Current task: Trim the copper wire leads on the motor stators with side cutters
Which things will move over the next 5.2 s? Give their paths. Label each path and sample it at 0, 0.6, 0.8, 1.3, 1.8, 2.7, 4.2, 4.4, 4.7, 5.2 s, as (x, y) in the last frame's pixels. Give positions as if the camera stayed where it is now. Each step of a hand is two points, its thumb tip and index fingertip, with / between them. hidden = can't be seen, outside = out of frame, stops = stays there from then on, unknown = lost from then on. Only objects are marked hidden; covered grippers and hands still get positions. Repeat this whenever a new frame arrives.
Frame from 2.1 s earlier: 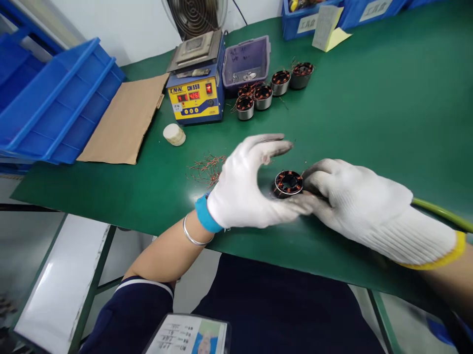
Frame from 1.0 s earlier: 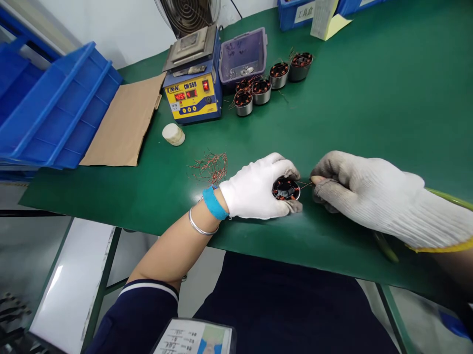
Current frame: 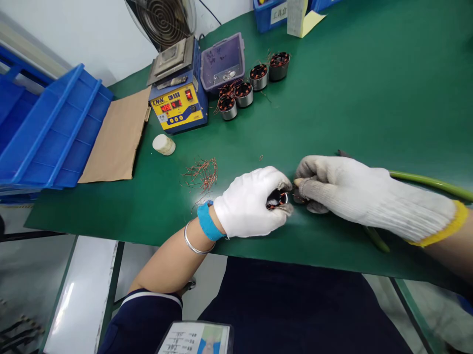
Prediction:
motor stator with copper windings: (278, 200) (273, 196) (271, 190) (272, 198) (276, 195) (271, 192) (278, 186) (267, 183) (267, 187) (280, 185)
left hand: (282, 205)/(287, 196) (284, 194)/(282, 199) (282, 189)/(280, 194) (273, 213)/(276, 187) (296, 174)/(285, 195) (250, 173)/(244, 193) (270, 187)/(260, 142) (295, 192)/(263, 151) (290, 194)/(268, 152) (298, 198)/(279, 182)

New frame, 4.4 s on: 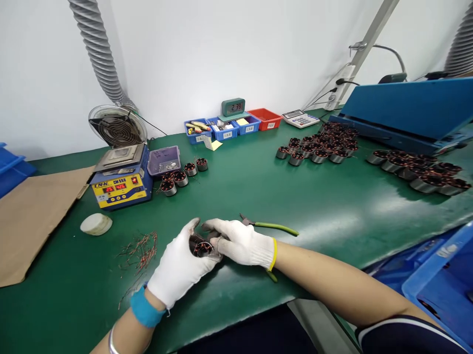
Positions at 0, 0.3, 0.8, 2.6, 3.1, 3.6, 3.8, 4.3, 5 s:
motor stator with copper windings: (200, 246) (201, 250) (212, 246) (221, 246) (217, 250) (216, 245) (215, 244) (217, 264) (215, 261)
left hand: (218, 250)/(197, 218) (217, 253)/(200, 218) (224, 254)/(211, 243) (230, 256)/(221, 243) (221, 263)/(221, 245) (223, 246)/(221, 246) (224, 247)/(222, 249) (219, 255)/(213, 255) (228, 279)/(212, 259)
right hand: (210, 243)/(200, 228) (212, 240)/(200, 226) (214, 234)/(209, 216) (230, 225)/(219, 205) (221, 243)/(218, 233) (224, 229)/(222, 223) (223, 231)/(218, 223) (234, 261)/(210, 233) (221, 241)/(226, 243)

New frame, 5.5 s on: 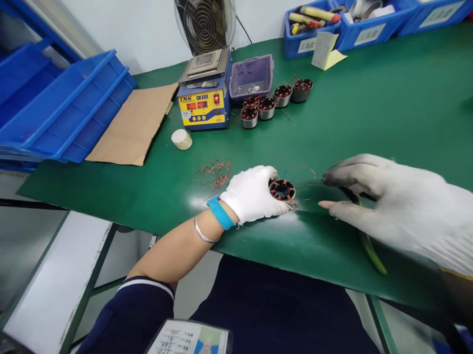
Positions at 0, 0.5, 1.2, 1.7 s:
motor stator with copper windings: (282, 190) (284, 192) (294, 187) (305, 214)
left hand: (298, 204)/(276, 189) (293, 202)/(277, 190) (306, 196)/(304, 176) (316, 194)/(278, 195)
right hand: (318, 197)/(318, 185) (309, 192)/(304, 181) (317, 194)/(318, 200) (319, 201)/(322, 208)

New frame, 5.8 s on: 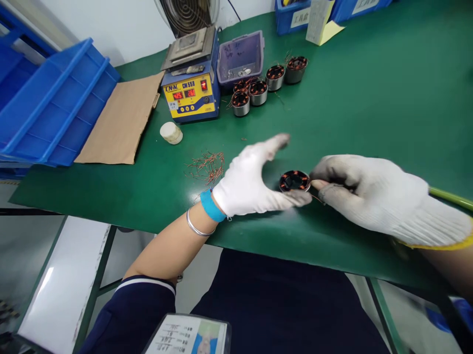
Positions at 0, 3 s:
left hand: (305, 193)/(285, 138) (294, 197)/(286, 178)

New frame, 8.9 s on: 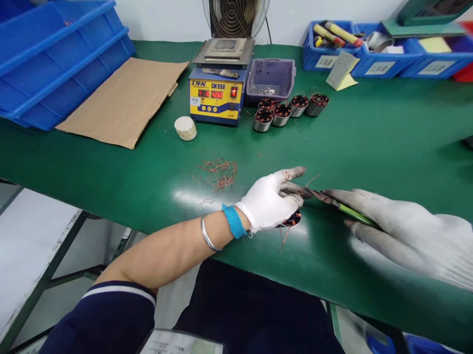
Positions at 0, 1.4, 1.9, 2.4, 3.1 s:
motor stator with copper windings: (290, 216) (275, 215) (258, 218) (261, 215) (268, 219)
green-handled side cutters: (344, 208) (376, 183) (339, 213) (268, 239) (281, 239)
left hand: (302, 200)/(305, 171) (290, 228)/(277, 204) (283, 208)/(281, 182) (288, 185)/(287, 169) (283, 170)/(282, 178)
right hand: (341, 216)/(324, 199) (360, 191)/(353, 170) (339, 227)/(308, 204) (278, 239)/(261, 220) (290, 240)/(269, 221)

